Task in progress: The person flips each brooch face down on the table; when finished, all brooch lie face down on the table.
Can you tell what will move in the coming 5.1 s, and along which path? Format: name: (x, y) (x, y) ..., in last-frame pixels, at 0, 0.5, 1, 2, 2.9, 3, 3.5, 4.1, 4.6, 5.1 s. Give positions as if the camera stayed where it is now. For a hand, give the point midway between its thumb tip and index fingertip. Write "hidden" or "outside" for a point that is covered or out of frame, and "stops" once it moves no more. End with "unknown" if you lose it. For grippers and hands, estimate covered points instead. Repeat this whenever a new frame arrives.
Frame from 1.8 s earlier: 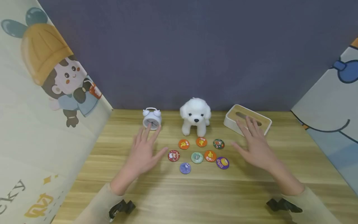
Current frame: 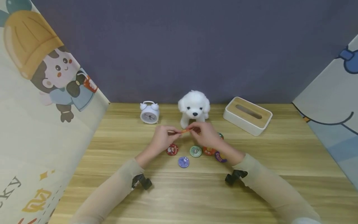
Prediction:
left hand: (183, 135) (183, 129) (184, 132) (184, 137) (190, 134) (193, 133) (201, 137) (201, 135) (199, 132) (196, 131)
right hand: (190, 131) (190, 129) (189, 129) (186, 137) (203, 132) (206, 132) (204, 137) (203, 136) (204, 133) (204, 132)

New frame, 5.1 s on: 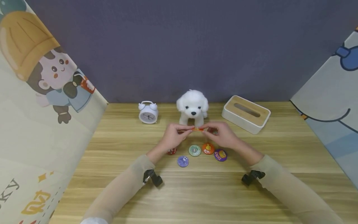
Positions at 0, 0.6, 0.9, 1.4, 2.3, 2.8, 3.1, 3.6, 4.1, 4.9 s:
left hand: (195, 130) (196, 132) (197, 132) (199, 133) (200, 133) (201, 135) (200, 137) (200, 138) (207, 135) (218, 134)
right hand: (203, 132) (203, 132) (203, 129) (202, 132) (201, 134) (201, 135) (201, 137) (202, 138) (213, 132) (226, 133)

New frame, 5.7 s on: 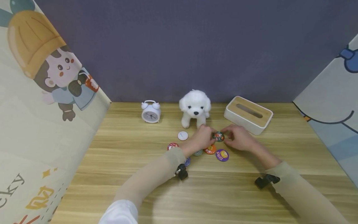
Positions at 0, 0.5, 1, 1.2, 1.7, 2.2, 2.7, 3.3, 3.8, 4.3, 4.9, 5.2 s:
dark green patterned brooch: (219, 136) (220, 135) (224, 130) (224, 128) (226, 125) (224, 125) (224, 129) (222, 134) (220, 135) stops
left hand: (218, 137) (221, 135) (224, 129) (225, 127) (226, 124) (223, 127) (223, 130) (222, 136) (220, 137) (218, 136) (211, 149) (211, 151)
right hand: (225, 138) (225, 136) (229, 132) (230, 131) (233, 129) (231, 125) (229, 131) (227, 136) (225, 137) (224, 136) (216, 148) (215, 151)

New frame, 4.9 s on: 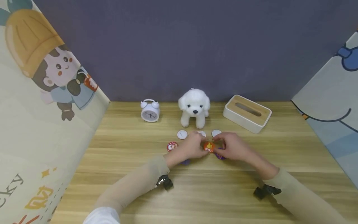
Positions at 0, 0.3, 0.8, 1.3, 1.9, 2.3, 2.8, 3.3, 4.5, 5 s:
red-orange brooch with yellow and white print: (209, 147) (209, 147) (210, 142) (213, 151) (214, 148) (213, 137) (212, 134) (212, 137) (212, 146) (213, 148)
left hand: (210, 148) (211, 150) (212, 142) (211, 148) (214, 150) (212, 137) (212, 134) (213, 139) (214, 149) (214, 148)
right hand: (216, 147) (214, 149) (215, 144) (216, 149) (216, 150) (217, 141) (217, 133) (217, 138) (216, 149) (222, 145)

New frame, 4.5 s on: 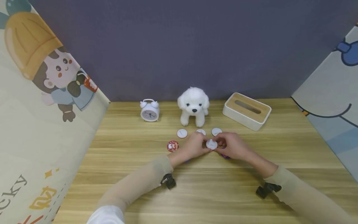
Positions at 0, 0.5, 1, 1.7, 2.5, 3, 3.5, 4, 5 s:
purple brooch with yellow print: (225, 156) (225, 156) (226, 153) (226, 151) (227, 136) (227, 132) (227, 133) (227, 138) (227, 145)
left hand: (214, 147) (214, 147) (226, 154) (228, 152) (226, 136) (226, 133) (226, 135) (227, 139) (228, 148)
right hand: (216, 147) (222, 143) (232, 150) (231, 153) (234, 141) (234, 136) (234, 133) (233, 140) (232, 147)

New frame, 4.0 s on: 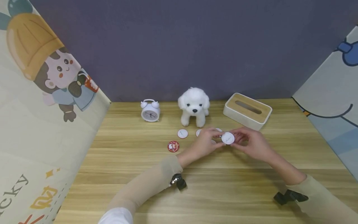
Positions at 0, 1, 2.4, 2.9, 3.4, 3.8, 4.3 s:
light green brooch: (195, 146) (195, 146) (196, 148) (196, 142) (195, 133) (194, 134) (194, 136)
left hand: (228, 139) (228, 148) (196, 150) (196, 143) (194, 133) (194, 135) (194, 138)
right hand: (233, 140) (232, 147) (200, 148) (200, 144) (199, 136) (199, 132) (197, 138)

